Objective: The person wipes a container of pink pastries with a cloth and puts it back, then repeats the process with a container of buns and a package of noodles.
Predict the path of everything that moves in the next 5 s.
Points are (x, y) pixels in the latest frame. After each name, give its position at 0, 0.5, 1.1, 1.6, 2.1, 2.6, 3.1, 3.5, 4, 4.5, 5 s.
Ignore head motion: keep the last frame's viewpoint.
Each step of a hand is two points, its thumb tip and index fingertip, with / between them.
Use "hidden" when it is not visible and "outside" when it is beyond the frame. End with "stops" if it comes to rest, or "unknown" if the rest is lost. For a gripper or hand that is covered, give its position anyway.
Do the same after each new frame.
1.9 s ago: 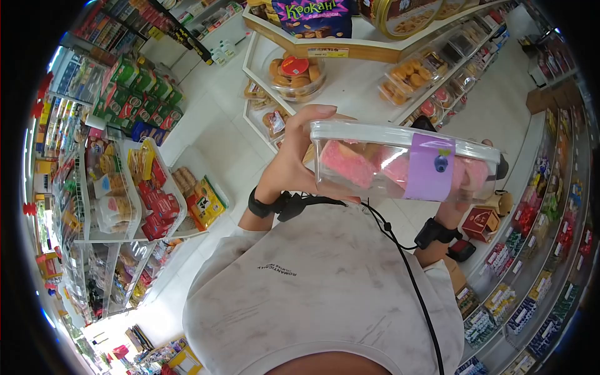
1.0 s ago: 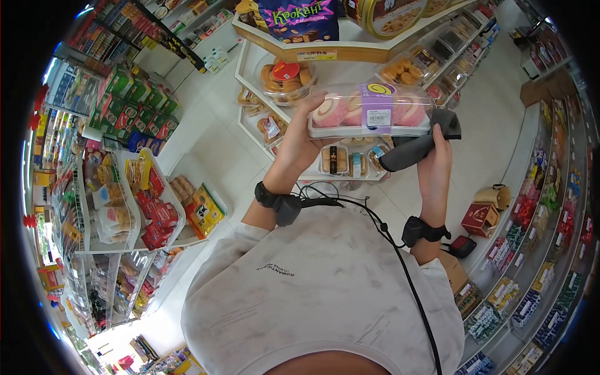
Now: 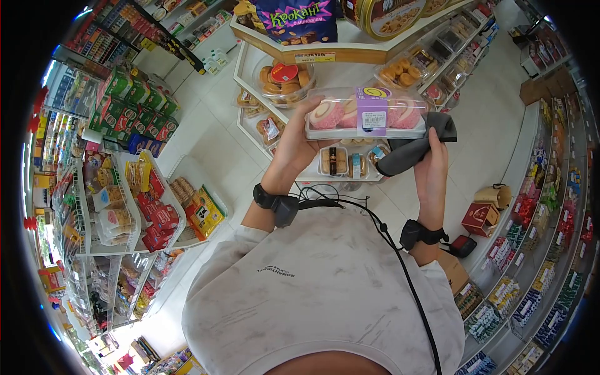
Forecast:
clear box of pink swirl pastries: (367, 112) (367, 115) (367, 119) (367, 119) (363, 119) (360, 132) (371, 122) (373, 132) (370, 140) (385, 114) (400, 110)
gray and pink cloth: (421, 145) (421, 148) (421, 152) (422, 152) (437, 136) (380, 133) (432, 133) (427, 135) (398, 133) (414, 145) (456, 117)
left hand: (312, 101)/(325, 99) (313, 103)/(326, 100) (313, 106)/(328, 103) (313, 105)/(329, 104) (319, 108)/(321, 95) (361, 144)/(354, 112) (333, 108)/(331, 91) (340, 110)/(343, 95) (384, 154)/(376, 117) (367, 119)/(352, 88) (364, 117)/(360, 85)
right hand: (436, 130)/(425, 122) (436, 133)/(425, 123) (436, 137)/(426, 127) (438, 138)/(425, 129) (448, 134)/(436, 128) (370, 146)/(364, 112) (446, 121)/(430, 113) (429, 129)/(415, 125) (392, 139)/(386, 119) (435, 115)/(427, 108) (458, 112)/(449, 99)

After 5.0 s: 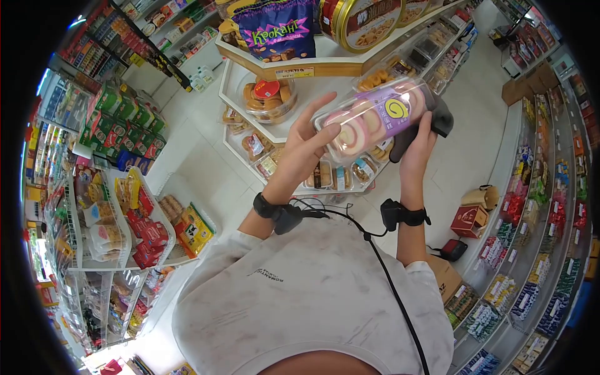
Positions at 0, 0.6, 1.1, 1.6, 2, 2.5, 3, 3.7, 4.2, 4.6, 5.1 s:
clear box of pink swirl pastries: (373, 117) (357, 108) (353, 109) (351, 110) (337, 109) (333, 130) (326, 133) (317, 142) (334, 137) (337, 129) (315, 117)
gray and pink cloth: (429, 120) (413, 120) (418, 124) (407, 116) (336, 129) (315, 132) (365, 109) (363, 124) (394, 132) (403, 128) (422, 157)
left hand: (337, 126)/(334, 97) (304, 108)/(319, 98) (290, 102)/(317, 102) (290, 107)/(317, 105) (294, 114)/(313, 112) (280, 121)/(303, 120) (248, 126)/(275, 128) (248, 127)/(267, 123) (287, 125)/(284, 110) (311, 126)/(301, 111) (307, 114)/(298, 111)
right hand: (430, 115)/(422, 104) (430, 122)/(422, 110) (427, 133)/(424, 120) (400, 133)/(403, 110) (348, 167)/(323, 135) (328, 170)/(314, 154) (365, 115)/(366, 113) (365, 127)/(359, 125) (382, 139)/(381, 137) (395, 128)/(392, 128) (436, 157)/(431, 152)

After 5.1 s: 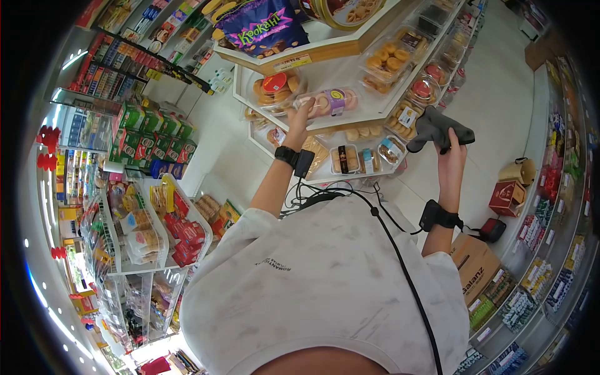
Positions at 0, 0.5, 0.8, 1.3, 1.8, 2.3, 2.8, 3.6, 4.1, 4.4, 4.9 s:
clear box of pink swirl pastries: (327, 102) (340, 102) stops
gray and pink cloth: (439, 131) (462, 163) (462, 168) (420, 142) (418, 142) (356, 150) (257, 196) (253, 154) (259, 145) (241, 143) (241, 130)
left hand: (313, 101)/(306, 99) (323, 103)/(317, 109) (339, 101)/(339, 105) (363, 247)/(353, 236) (358, 235)/(345, 224) (187, 339)/(138, 331) (144, 313)/(140, 310) (117, 259)/(118, 254) (111, 178)/(112, 182) (102, 152)/(101, 151) (86, 152)/(97, 159)
right hand: (453, 130)/(448, 124) (479, 167)/(474, 159) (479, 169)/(475, 162) (446, 141)/(441, 137) (433, 132)/(428, 128) (361, 142)/(362, 136) (254, 188)/(259, 178) (255, 146)/(259, 138) (261, 139)/(268, 135) (243, 135)/(251, 133) (243, 118)/(250, 117)

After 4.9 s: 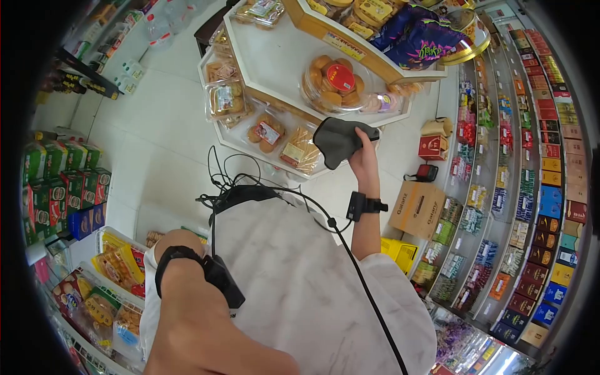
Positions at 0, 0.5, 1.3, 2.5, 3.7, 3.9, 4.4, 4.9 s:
gray and pink cloth: (341, 141) (338, 121) (345, 156) (399, 111) (411, 138) (412, 161) (408, 149) (414, 144)
round bun container with red label: (336, 82) (335, 81) (326, 100) (341, 142) (348, 139) (345, 120) (342, 151) (374, 121)
right hand: (359, 129)/(353, 125) (350, 104)/(345, 106) (357, 136)/(353, 134) (357, 152)/(375, 115) (421, 150)/(413, 135) (419, 173)/(410, 155) (398, 154)/(399, 137) (410, 141)/(404, 130)

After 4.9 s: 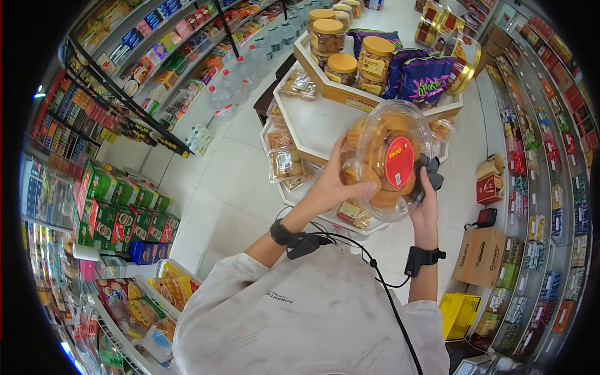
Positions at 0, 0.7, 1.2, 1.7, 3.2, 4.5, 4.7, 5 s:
gray and pink cloth: (428, 173) (435, 170) (429, 171) (444, 180) (449, 185) (357, 167) (325, 195) (357, 181)
round bun container with red label: (392, 161) (388, 164) (382, 191) (388, 175) (393, 172) (369, 188) (352, 166) (323, 164)
left hand: (373, 185)/(350, 134) (372, 183)/(351, 134) (355, 150)/(354, 134) (348, 166)/(357, 122) (357, 158)/(352, 137) (338, 158)/(346, 153) (309, 146)/(319, 140) (292, 145)/(300, 142)
right hand: (423, 171)/(419, 163) (427, 169)/(424, 160) (421, 173)/(418, 163) (433, 176)/(434, 162) (448, 182)/(438, 169) (350, 192)/(356, 155) (328, 227)/(318, 200) (348, 201)/(354, 176)

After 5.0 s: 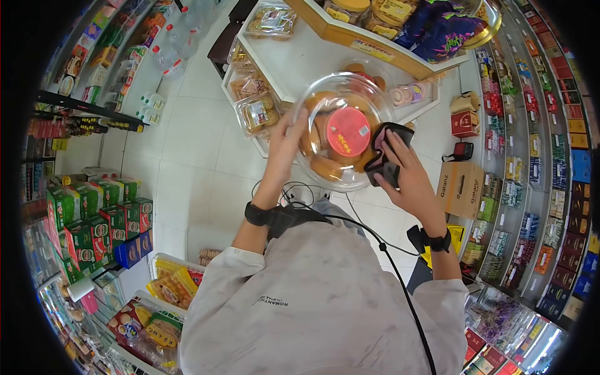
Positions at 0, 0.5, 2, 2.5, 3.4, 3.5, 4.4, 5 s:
gray and pink cloth: (389, 152) (369, 158) (401, 154) (359, 181) (373, 121) (373, 119) (405, 185) (401, 206)
round bun container with red label: (345, 131) (362, 127) (296, 71) (297, 63) (300, 60) (300, 61) (331, 77) (361, 83)
round bun container with red label: (361, 73) (361, 73) (361, 73) (361, 73) (362, 88) (363, 88) (417, 139) (410, 155)
left hand: (304, 111)/(305, 101) (324, 102)/(330, 101) (273, 46)/(273, 51) (279, 46)/(271, 44) (275, 63)/(275, 63) (275, 62)/(276, 63) (313, 86)/(312, 88) (335, 77)/(318, 73)
right hand: (380, 176)/(385, 145) (374, 186)/(366, 167) (409, 153)/(402, 150) (368, 179)/(364, 178) (379, 108)/(377, 110) (380, 107)/(378, 109) (414, 178)/(414, 179) (409, 199)/(412, 198)

